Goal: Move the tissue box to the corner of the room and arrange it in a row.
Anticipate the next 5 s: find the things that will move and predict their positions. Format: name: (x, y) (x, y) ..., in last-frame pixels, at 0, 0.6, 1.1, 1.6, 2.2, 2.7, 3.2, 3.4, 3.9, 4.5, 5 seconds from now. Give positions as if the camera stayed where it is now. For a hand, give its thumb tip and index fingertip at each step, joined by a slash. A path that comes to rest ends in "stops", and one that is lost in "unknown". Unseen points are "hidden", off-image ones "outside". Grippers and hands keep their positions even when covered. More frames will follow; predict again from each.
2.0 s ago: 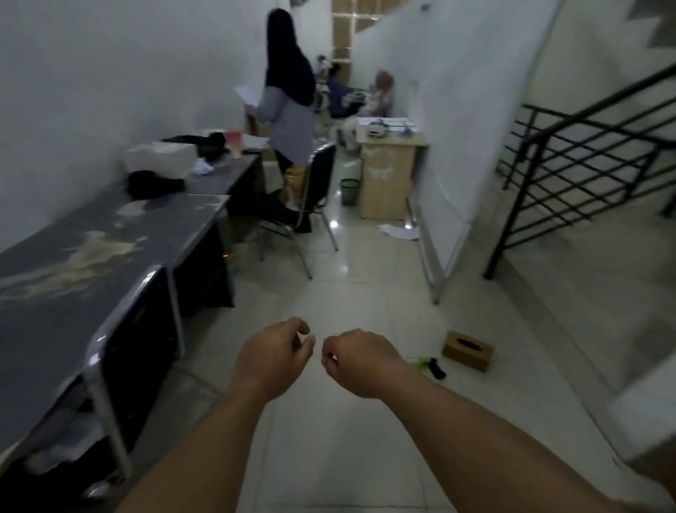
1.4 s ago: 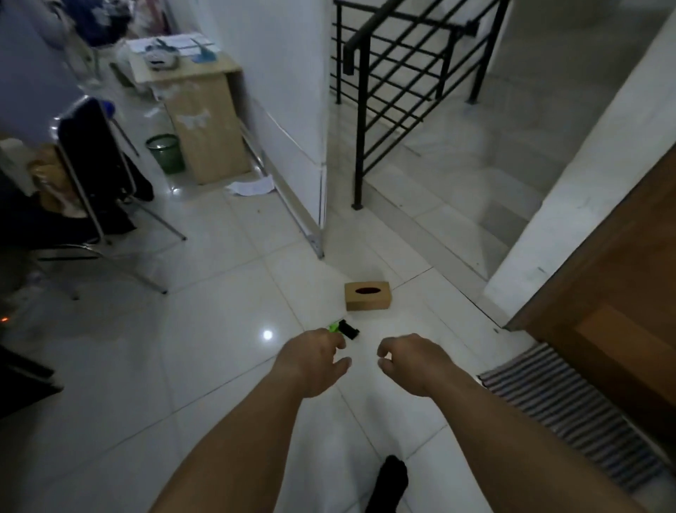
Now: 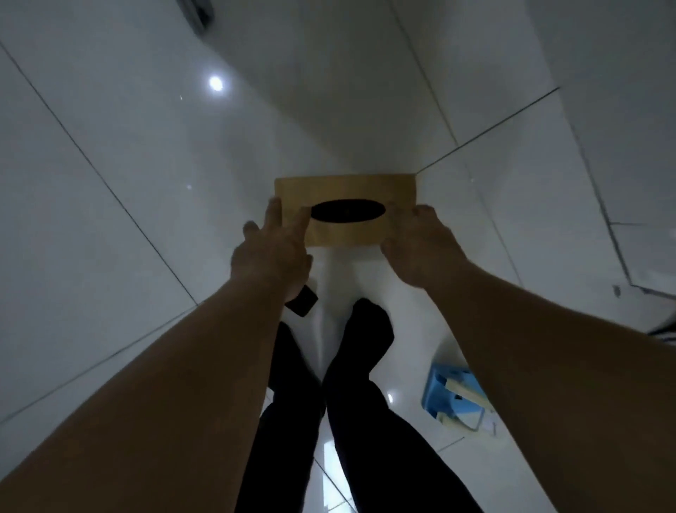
brown tissue box: (346, 210) (346, 191) hidden hidden hidden hidden outside outside outside outside outside
left hand: (310, 252)/(306, 200) (311, 227)/(280, 165) unknown
right hand: (385, 237)/(389, 199) (392, 218)/(420, 156) unknown

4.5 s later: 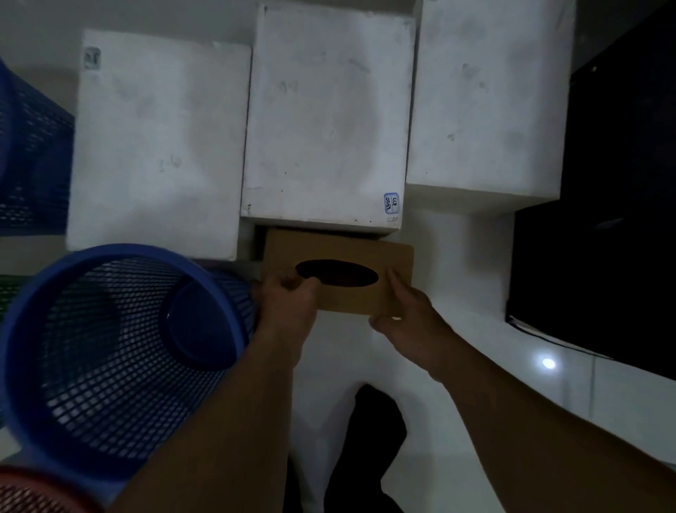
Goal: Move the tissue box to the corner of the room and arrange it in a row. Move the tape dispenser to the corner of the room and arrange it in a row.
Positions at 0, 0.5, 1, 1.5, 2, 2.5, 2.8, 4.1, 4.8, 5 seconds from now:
left hand: (320, 283)/(308, 286) (298, 243)/(292, 231) unknown
right hand: (369, 312)/(392, 267) (369, 296)/(389, 181) unknown

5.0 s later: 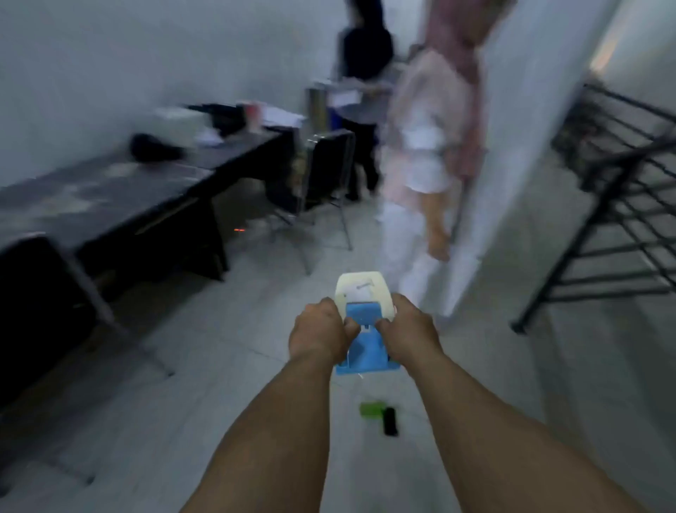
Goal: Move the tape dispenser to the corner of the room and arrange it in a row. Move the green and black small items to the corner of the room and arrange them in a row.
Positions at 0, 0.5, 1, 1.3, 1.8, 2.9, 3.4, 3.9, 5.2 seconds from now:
blue and cream tape dispenser: (364, 323) outside outside outside outside outside outside outside outside
left hand: (351, 317)/(330, 315) outside outside outside outside outside outside outside (277, 443)/(271, 442)
right hand: (382, 319)/(380, 301) outside outside outside outside outside outside outside (284, 476)/(282, 505)

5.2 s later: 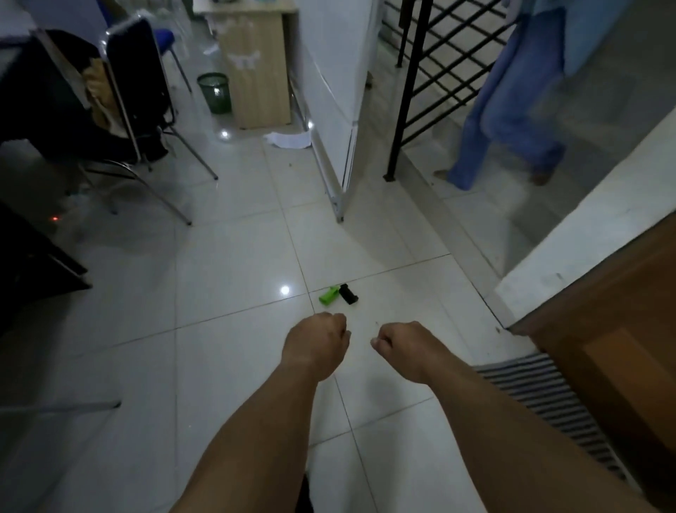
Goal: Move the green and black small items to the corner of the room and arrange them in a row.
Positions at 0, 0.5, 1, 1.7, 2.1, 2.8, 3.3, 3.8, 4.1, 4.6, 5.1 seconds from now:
small green item: (330, 295) (330, 295) (330, 295) (335, 291) (335, 283) (269, 190) outside outside outside outside outside
small black item: (348, 294) (348, 294) (348, 294) (345, 290) (346, 281) (287, 183) (145, 508) outside outside outside outside
left hand: (349, 324)/(339, 330) (333, 249)/(327, 253) (339, 266)/(334, 267) (332, 292)/(330, 291) (330, 282)/(330, 283) (270, 190)/(262, 192) outside outside outside outside outside
right hand: (373, 337)/(386, 352) (345, 251)/(349, 259) (353, 262)/(354, 263) (346, 293)/(349, 293) (349, 283)/(351, 283) (293, 178)/(294, 182) (147, 486)/(143, 492) outside outside outside outside

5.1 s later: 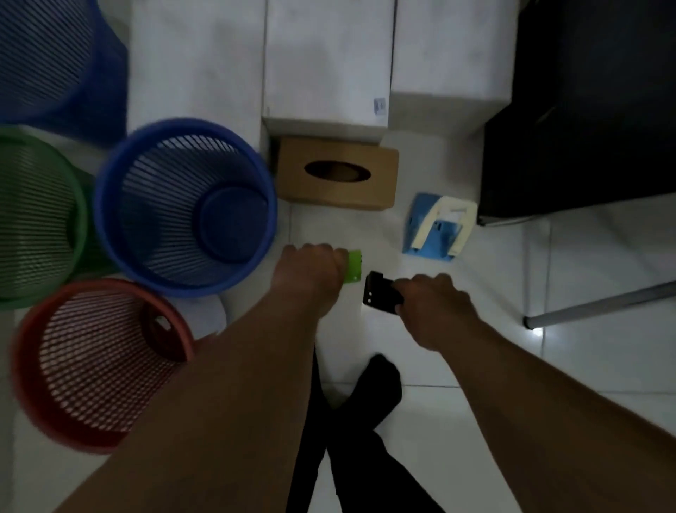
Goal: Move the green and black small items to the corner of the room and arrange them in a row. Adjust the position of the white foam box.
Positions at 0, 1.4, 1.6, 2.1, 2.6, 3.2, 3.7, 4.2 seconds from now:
small green item: (352, 265) (342, 250) stops
small black item: (382, 293) (375, 269) (375, 269) (375, 269) (375, 269) hidden hidden hidden
white foam box: (454, 53) (454, 53) (454, 53) (454, 53) (458, 25) outside outside outside
white foam box: (327, 63) (327, 63) (327, 63) (327, 63) (327, 63) (327, 63) (327, 63) (331, 44)
left hand: (327, 271)/(334, 258) (388, 133)/(388, 111) (426, 48)/(426, 21) (414, 77)/(421, 52) (410, 92)/(423, 61) (431, 62)/(448, 23) (439, 51)/(451, 15) (346, 85)/(351, 9)
right hand: (404, 307)/(395, 286) (411, 130)/(405, 123) (448, 69)/(448, 42) (443, 99)/(450, 68) (453, 107)/(460, 74) (460, 79)/(471, 40) (462, 75)/(473, 35) (347, 74)/(366, 14)

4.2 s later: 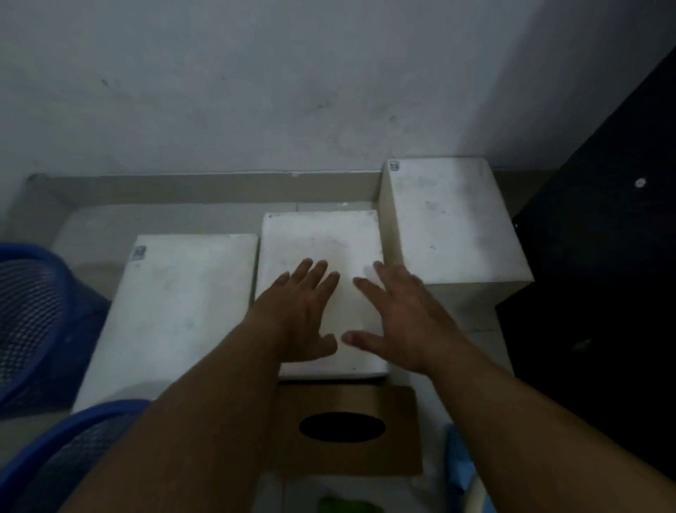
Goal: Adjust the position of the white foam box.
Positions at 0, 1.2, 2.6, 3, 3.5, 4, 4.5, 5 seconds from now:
white foam box: (321, 291) (340, 216) (343, 223) stops
white foam box: (169, 315) (169, 315) (188, 274) (140, 161) (332, 200) (362, 172) (487, 182) (493, 173)
left hand: (340, 335)/(338, 264) (315, 282)/(325, 235) (146, 334)/(94, 290) (70, 222)/(10, 185) (317, 296)/(267, 230) (329, 261)/(306, 188) (440, 256)/(443, 200) (467, 242)/(453, 187)
right hand: (340, 334)/(353, 270) (362, 278)/(344, 251) (179, 323)/(189, 285) (141, 182)/(160, 197) (370, 223)/(378, 245) (427, 165)/(435, 157) (549, 214)/(552, 226) (481, 221)/(498, 185)

